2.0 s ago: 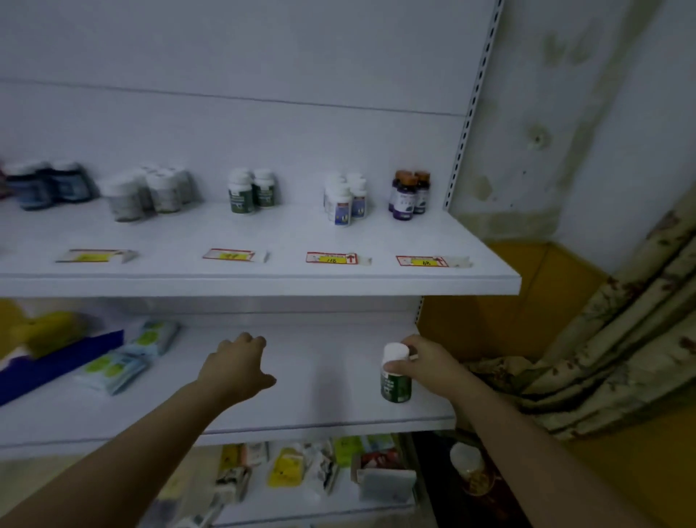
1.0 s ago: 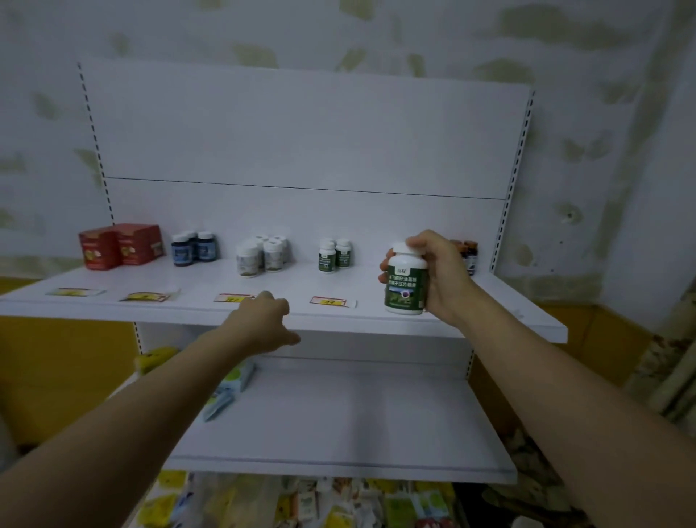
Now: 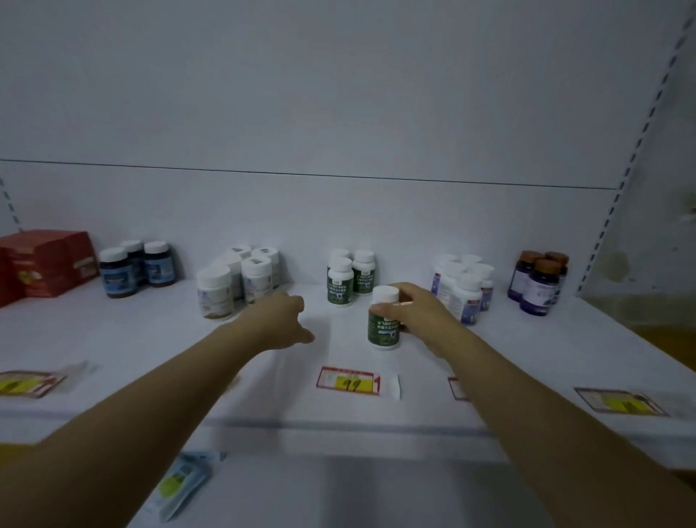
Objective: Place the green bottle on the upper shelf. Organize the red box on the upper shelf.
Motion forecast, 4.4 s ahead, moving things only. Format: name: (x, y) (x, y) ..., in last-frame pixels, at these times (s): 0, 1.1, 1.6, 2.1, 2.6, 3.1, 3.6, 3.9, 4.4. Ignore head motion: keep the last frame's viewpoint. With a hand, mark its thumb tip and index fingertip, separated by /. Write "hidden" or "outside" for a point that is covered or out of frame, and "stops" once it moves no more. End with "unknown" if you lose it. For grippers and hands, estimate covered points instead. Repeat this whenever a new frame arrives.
green-label bottle with white cap: (384, 318) (360, 283) stops
left hand: (315, 336)/(300, 306) (320, 312)/(311, 292) (312, 316)/(302, 294) (283, 349)/(276, 315) (225, 486)/(214, 416) outside outside outside outside
right hand: (372, 309)/(379, 293) (353, 284)/(366, 271) (361, 295)/(384, 274) (374, 338)/(396, 311) (410, 483)/(429, 420) outside outside outside outside/(36, 281)

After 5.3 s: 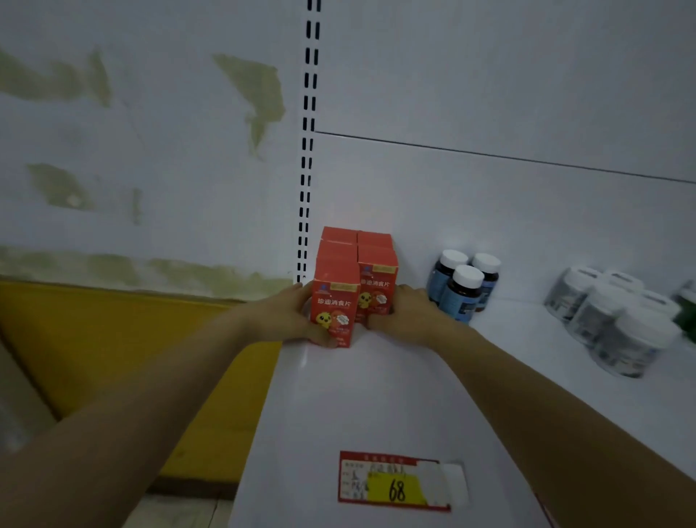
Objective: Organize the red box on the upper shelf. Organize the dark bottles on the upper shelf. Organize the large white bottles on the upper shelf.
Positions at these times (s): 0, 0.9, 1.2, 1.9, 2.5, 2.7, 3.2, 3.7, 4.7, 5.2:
left hand: (345, 348)/(348, 292) (462, 379)/(416, 337) (488, 339)/(439, 291) (481, 318)/(459, 284) (473, 322)/(453, 292) (465, 326)/(425, 283) (572, 391)/(519, 341) (651, 388)/(573, 313) (656, 391)/(566, 314) outside/(693, 390)
right hand: (364, 316)/(368, 310) (494, 353)/(508, 330) (514, 325)/(520, 307) (483, 296)/(486, 295) (501, 315)/(510, 312) (514, 329)/(521, 320) (638, 405)/(624, 381) (679, 361)/(675, 336) (656, 356)/(647, 327) outside

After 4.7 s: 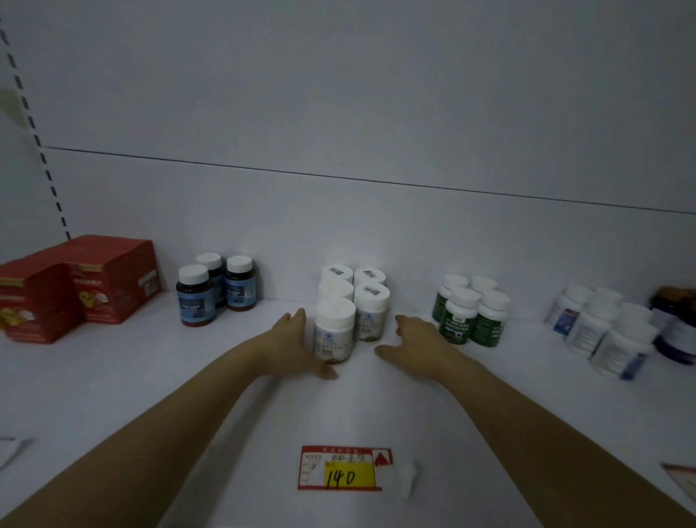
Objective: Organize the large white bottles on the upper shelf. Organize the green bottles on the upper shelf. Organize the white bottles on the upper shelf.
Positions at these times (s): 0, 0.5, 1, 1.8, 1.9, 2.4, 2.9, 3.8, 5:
left hand: (340, 376)/(306, 308) (366, 399)/(347, 370) (465, 351)/(428, 310) (476, 331)/(452, 310) (478, 332)/(452, 311) (478, 334)/(451, 312) (474, 345)/(437, 322) (674, 393)/(607, 322) (637, 388)/(575, 339)
right hand: (372, 345)/(393, 320) (464, 369)/(471, 352) (514, 347)/(521, 322) (493, 332)/(488, 328) (496, 333)/(490, 329) (495, 336)/(487, 322) (514, 350)/(512, 324) (663, 357)/(656, 332) (635, 346)/(628, 330)

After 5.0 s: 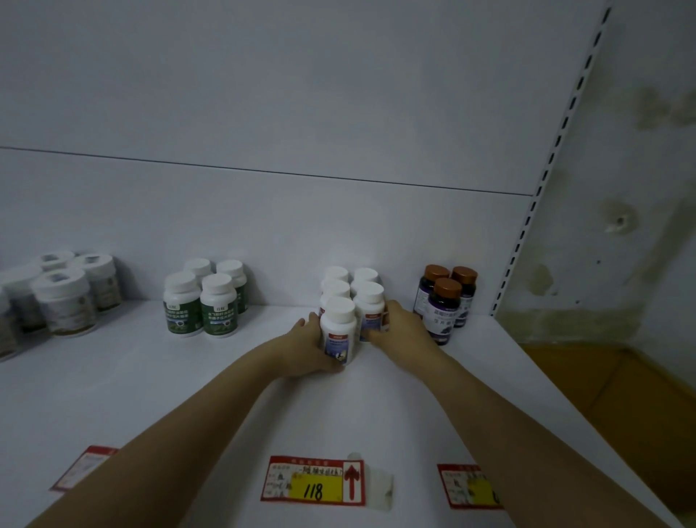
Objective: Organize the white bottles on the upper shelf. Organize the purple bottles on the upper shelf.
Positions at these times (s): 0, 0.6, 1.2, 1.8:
left hand: (346, 373)/(327, 323) (385, 379)/(363, 365) (462, 349)/(422, 300) (450, 342)/(431, 301)
right hand: (357, 328)/(371, 311) (439, 366)/(450, 346) (499, 338)/(504, 318) (456, 318)/(457, 302)

